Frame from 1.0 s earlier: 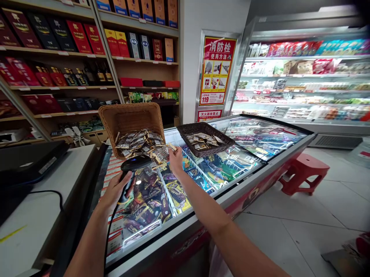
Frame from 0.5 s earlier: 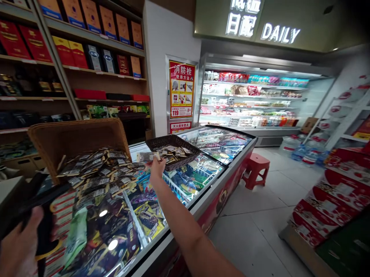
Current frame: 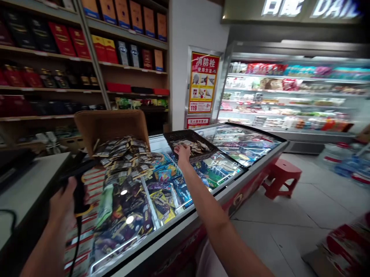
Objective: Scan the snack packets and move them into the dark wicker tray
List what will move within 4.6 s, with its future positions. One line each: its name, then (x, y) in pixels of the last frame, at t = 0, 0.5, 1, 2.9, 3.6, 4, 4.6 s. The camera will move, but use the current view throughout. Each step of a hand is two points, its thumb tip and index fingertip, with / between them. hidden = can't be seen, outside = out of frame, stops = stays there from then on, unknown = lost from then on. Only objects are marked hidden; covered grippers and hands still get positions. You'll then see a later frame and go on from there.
black handheld barcode scanner: (87, 183) (77, 184) (86, 182) (84, 180) (66, 184) (69, 182) (105, 180)
small snack packet: hidden hidden (141, 167) (172, 145) hidden hidden hidden
small snack packet: hidden hidden hidden hidden hidden (128, 169) (149, 163)
right hand: (178, 147)/(181, 146) (129, 168)/(126, 169) (147, 163)/(148, 162) (159, 147)/(164, 143) (110, 178)/(115, 174) (119, 174)/(129, 163) (156, 157)/(156, 159)

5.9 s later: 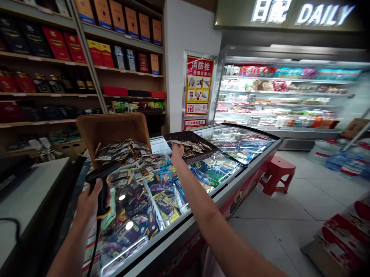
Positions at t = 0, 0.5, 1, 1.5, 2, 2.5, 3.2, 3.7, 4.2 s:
black handheld barcode scanner: (101, 181) (75, 186) (84, 185) (118, 181) (124, 181) (119, 180) (70, 187) (78, 185) (120, 183)
small snack packet: hidden hidden (130, 168) (158, 161) (157, 162) (160, 160) hidden hidden hidden
left hand: (104, 180)/(104, 188) (76, 182)/(82, 193) (84, 180)/(90, 191) (122, 184)/(118, 193) (128, 187)/(123, 196) (123, 184)/(119, 195) (70, 183)/(78, 193) (78, 182)/(86, 192) (123, 185)/(120, 194)

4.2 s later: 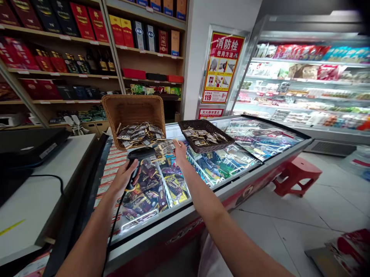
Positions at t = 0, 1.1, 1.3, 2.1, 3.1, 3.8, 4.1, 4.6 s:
black handheld barcode scanner: (138, 159) (138, 159) (135, 158) (98, 156) (124, 157) (140, 160) (134, 157) (125, 156)
small snack packet: hidden hidden hidden (162, 146) (162, 149) (171, 144) (175, 139) hidden
left hand: (140, 161)/(137, 168) (142, 163)/(138, 170) (137, 160)/(135, 168) (96, 153)/(104, 162) (127, 156)/(126, 164) (145, 166)/(138, 173) (139, 161)/(133, 169) (128, 155)/(128, 163)

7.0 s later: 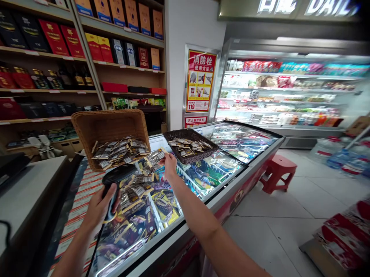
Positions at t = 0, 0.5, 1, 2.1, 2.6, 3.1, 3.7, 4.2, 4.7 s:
black handheld barcode scanner: (115, 182) (89, 180) (94, 182) (125, 182) (114, 180) (91, 181) (97, 182) (115, 182) (120, 182)
small snack packet: (156, 157) (177, 142) hidden hidden hidden hidden hidden hidden hidden
small snack packet: hidden hidden hidden (155, 161) (156, 158) (190, 140) hidden hidden hidden
small snack packet: hidden hidden hidden hidden hidden hidden (141, 176) (150, 169) (158, 162)
left hand: (122, 186)/(116, 196) (88, 178)/(93, 187) (96, 181)/(99, 189) (127, 189)/(124, 200) (116, 182)/(116, 192) (91, 179)/(97, 184) (96, 180)/(103, 188) (118, 186)/(114, 194) (123, 187)/(118, 196)
right hand: (166, 154)/(165, 157) (180, 140)/(179, 138) (147, 169)/(157, 160) (160, 155)/(165, 157) (164, 153)/(165, 154) (190, 140)/(193, 136) (140, 186)/(148, 174) unknown

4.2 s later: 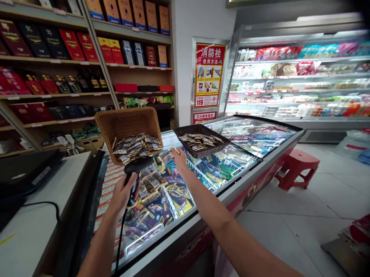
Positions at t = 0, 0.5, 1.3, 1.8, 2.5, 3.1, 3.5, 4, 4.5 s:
black handheld barcode scanner: (135, 172) (140, 172) (123, 171) (120, 169) (121, 170) (140, 172) (142, 172) (131, 170) (115, 170)
small snack packet: (163, 161) (170, 155) (183, 141) hidden hidden hidden hidden hidden hidden
small snack packet: hidden hidden hidden hidden (156, 164) (168, 154) (167, 155) (171, 149) (198, 135)
left hand: (138, 174)/(135, 182) (143, 176)/(138, 183) (128, 168)/(126, 175) (121, 168)/(122, 175) (124, 170)/(125, 176) (143, 176)/(140, 184) (145, 177)/(141, 188) (138, 175)/(133, 183) (118, 168)/(120, 174)

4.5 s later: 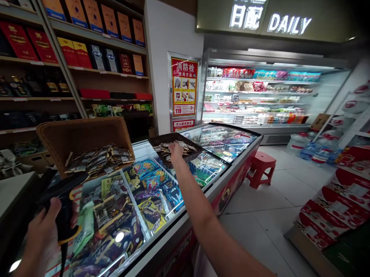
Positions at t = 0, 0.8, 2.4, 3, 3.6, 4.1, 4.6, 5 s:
black handheld barcode scanner: (61, 199) (58, 202) (102, 198) (78, 199) (71, 201) (70, 199) (71, 199) (75, 198)
light brown wicker basket: (87, 148) (87, 148) (87, 148) (87, 148) (87, 150) (70, 151) (78, 152) (83, 153)
small snack packet: hidden (115, 204) (137, 173) (170, 146) hidden hidden hidden hidden
left hand: (64, 196)/(69, 203) (56, 200)/(65, 209) (104, 203)/(101, 215) (81, 199)/(83, 205) (72, 200)/(76, 211) (70, 199)/(76, 208) (72, 198)/(78, 208) (77, 197)/(81, 206)
right hand: (174, 143)/(175, 142) (118, 222)/(119, 198) (142, 163)/(145, 165) (169, 145)/(170, 144) (122, 135)/(128, 132) (131, 148)/(130, 142) unknown

